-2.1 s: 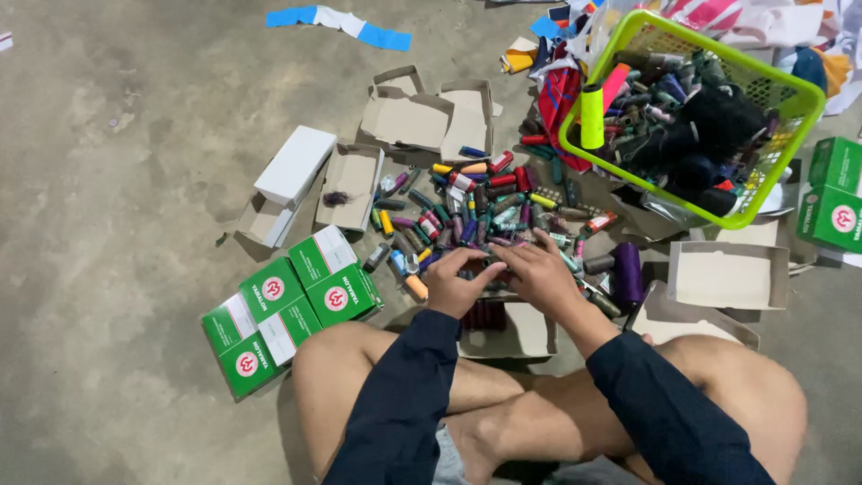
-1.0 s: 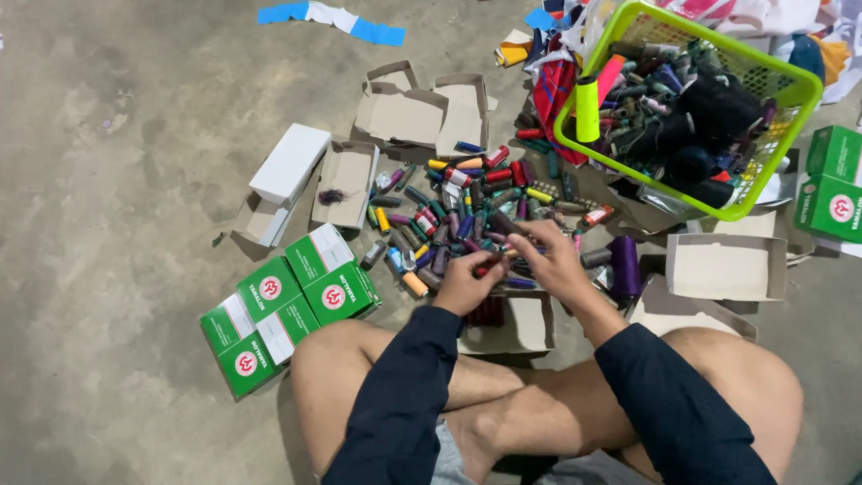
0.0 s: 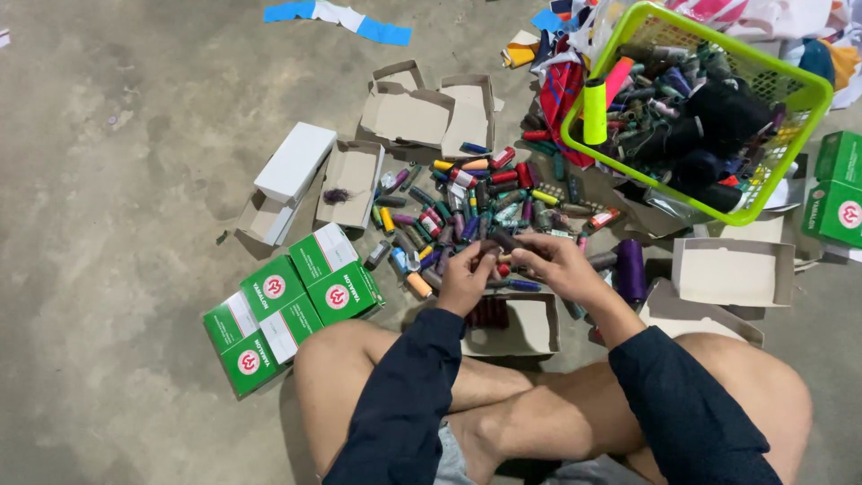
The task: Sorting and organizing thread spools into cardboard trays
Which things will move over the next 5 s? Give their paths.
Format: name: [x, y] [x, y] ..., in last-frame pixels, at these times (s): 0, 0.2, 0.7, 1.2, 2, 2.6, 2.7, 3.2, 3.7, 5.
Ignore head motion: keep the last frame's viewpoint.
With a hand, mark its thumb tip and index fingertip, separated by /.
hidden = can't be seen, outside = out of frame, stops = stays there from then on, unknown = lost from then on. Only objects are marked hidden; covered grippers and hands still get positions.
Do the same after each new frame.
dark brown thread spool: [502, 240] [523, 224] [544, 213] [503, 239] [504, 249] [505, 246] [503, 245] [497, 245] [465, 233] [470, 239]
black and red thread snips: hidden hidden hidden hidden hidden hidden hidden hidden [541, 260] [523, 257]
left hand: [493, 256]/[504, 247] [492, 252]/[502, 253] [428, 234]/[419, 217] [508, 258]/[498, 252] [486, 250]/[468, 212] [494, 255]/[491, 246] [494, 254]/[497, 248] [488, 244]/[494, 260] [460, 227]/[470, 243] [462, 232]/[476, 238]
right hand: [511, 253]/[504, 241] [531, 232]/[517, 228] [556, 213]/[545, 224] [513, 247]/[499, 246] [515, 247]/[501, 261] [516, 248]/[506, 260] [517, 246]/[507, 258] [510, 250]/[502, 259] [547, 273]/[555, 260] [490, 268]/[504, 254]

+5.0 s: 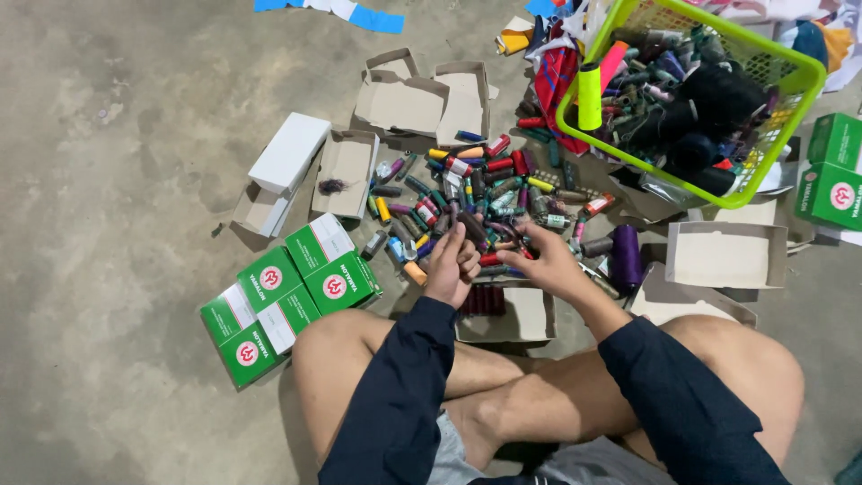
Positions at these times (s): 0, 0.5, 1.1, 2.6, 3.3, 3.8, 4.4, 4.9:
dark brown thread spool: [470, 226] [497, 243] [513, 332] [531, 346] [539, 344] [533, 338] [529, 299] [518, 302]
black and red thread snips: [524, 244] [533, 248] [564, 334] [549, 392] [547, 378] [544, 372] [584, 313] hidden
left hand: [462, 220]/[476, 226] [488, 244]/[494, 241] [504, 349]/[511, 328] [510, 355]/[512, 379] [518, 351]/[535, 339] [509, 346]/[530, 348] [509, 312]/[516, 308] [449, 266]/[451, 268]
right hand: [491, 256]/[504, 241] [506, 257]/[505, 246] [538, 347]/[527, 343] [550, 379]/[549, 398] [544, 364]/[534, 384] [548, 364]/[521, 365] [541, 315]/[544, 294] [518, 299]/[525, 293]

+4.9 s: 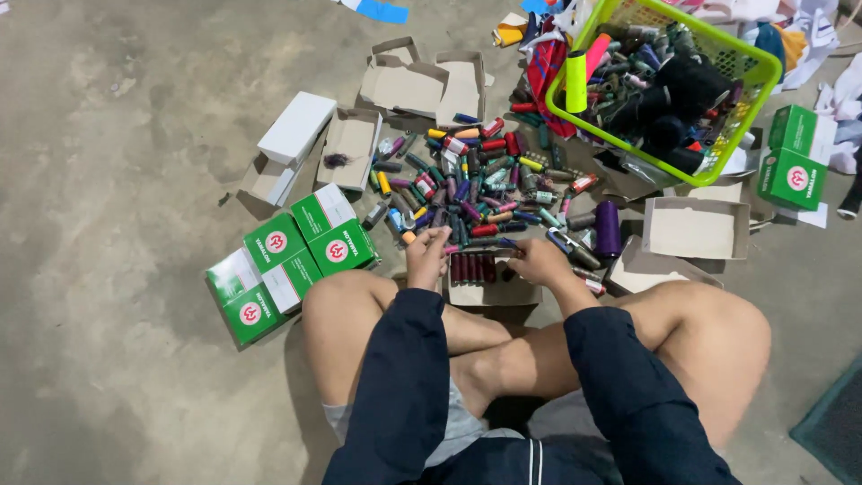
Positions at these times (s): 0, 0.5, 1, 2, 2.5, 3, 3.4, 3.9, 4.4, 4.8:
black and red thread snips: hidden hidden hidden [514, 236] [518, 239] [498, 245] [535, 223] [566, 210] [541, 217] [537, 216]
left hand: [446, 230]/[448, 233] [459, 231]/[460, 233] [493, 293]/[493, 290] [472, 230]/[486, 234] [431, 217]/[441, 226] [460, 223]/[463, 231] [443, 225]/[450, 230] [510, 254]/[513, 245] [488, 237]/[494, 224] [473, 222]/[489, 214]
right hand: [509, 265]/[515, 261] [508, 267]/[519, 261] [516, 267]/[520, 271] [497, 249]/[496, 239] [490, 248]/[492, 248] [474, 268]/[475, 256] [503, 232]/[499, 228] [535, 209]/[527, 212] [518, 220]/[507, 223] [489, 234]/[491, 223]

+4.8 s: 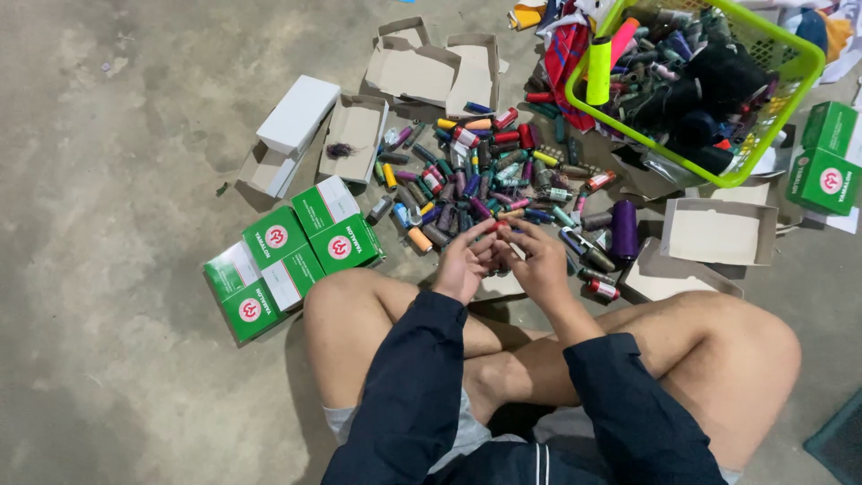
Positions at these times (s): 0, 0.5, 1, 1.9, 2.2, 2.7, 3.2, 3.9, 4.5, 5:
black and red thread snips: [547, 224] [541, 222] [459, 170] [340, 75] [374, 102] hidden hidden [615, 313] [593, 294] [557, 222]
left hand: [479, 229]/[495, 219] [448, 216]/[466, 217] [351, 208]/[358, 207] [333, 210]/[341, 203] [342, 205]/[351, 195] [390, 197]/[396, 190] [491, 330]/[497, 328] [563, 352]/[544, 355] [535, 233]/[525, 242] [443, 242]/[450, 250]
right hand: [496, 241]/[498, 230] [512, 224]/[503, 224] [431, 185]/[430, 183] [325, 90]/[319, 89] [358, 114]/[358, 114] [476, 225]/[475, 212] [576, 299]/[542, 280] [593, 305]/[574, 293] [574, 294]/[564, 281] [546, 236]/[552, 238]

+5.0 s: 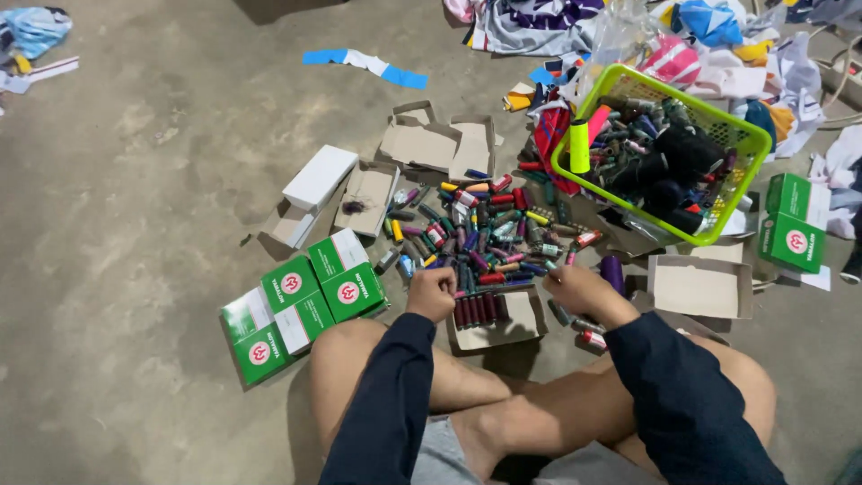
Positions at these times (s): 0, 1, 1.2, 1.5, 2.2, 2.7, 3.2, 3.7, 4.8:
black and red thread snips: [552, 271] [540, 296] [542, 293] [538, 296] hidden hidden hidden hidden [547, 283]
left hand: [447, 287]/[454, 294] [446, 309]/[444, 319] [448, 310]/[447, 317] [446, 308]/[446, 320] [454, 306]/[448, 319] [451, 293]/[452, 302] [469, 288]/[468, 276] [468, 274]/[466, 263] [472, 303]/[471, 307]
right hand: [542, 283]/[548, 286] [539, 310]/[548, 314] [539, 308]/[549, 319] [539, 310]/[549, 317] [553, 297]/[546, 292] [544, 295]/[530, 292] [547, 301]/[535, 290] [546, 297]/[542, 290] [516, 313]/[514, 306]

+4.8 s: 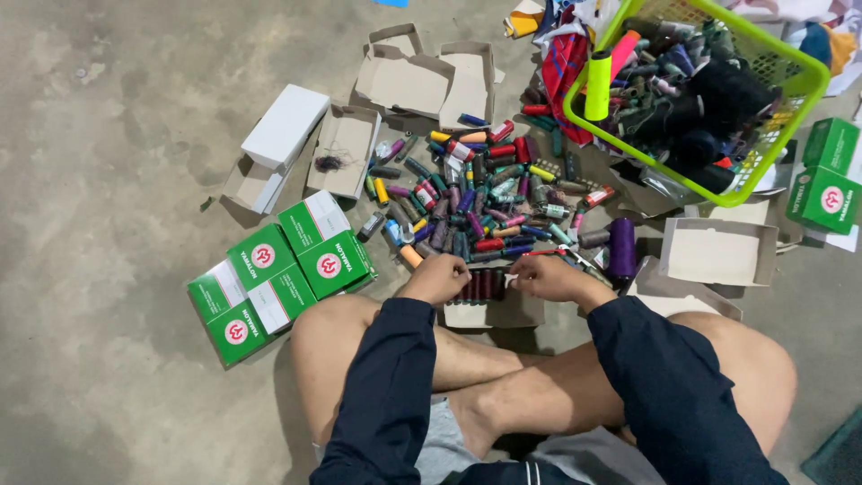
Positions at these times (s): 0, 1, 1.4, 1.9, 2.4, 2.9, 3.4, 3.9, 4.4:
dark brown thread spool: hidden hidden hidden [484, 166] [480, 166] [504, 228] [521, 213] [515, 217] [516, 225]
left hand: [467, 276]/[465, 280] [463, 246]/[469, 242] [474, 189]/[471, 194] [490, 176]/[474, 169] [481, 181]/[469, 170] [497, 237]/[497, 220] [499, 228]/[503, 224] [470, 211]/[460, 177] [503, 221]/[504, 218]
right hand: [515, 286]/[512, 276] [545, 246]/[547, 239] [551, 236]/[543, 233] [537, 233]/[529, 217] [541, 228]/[534, 212] [518, 236]/[509, 209] [526, 225]/[527, 201] [523, 231]/[518, 205] [515, 237]/[511, 212]

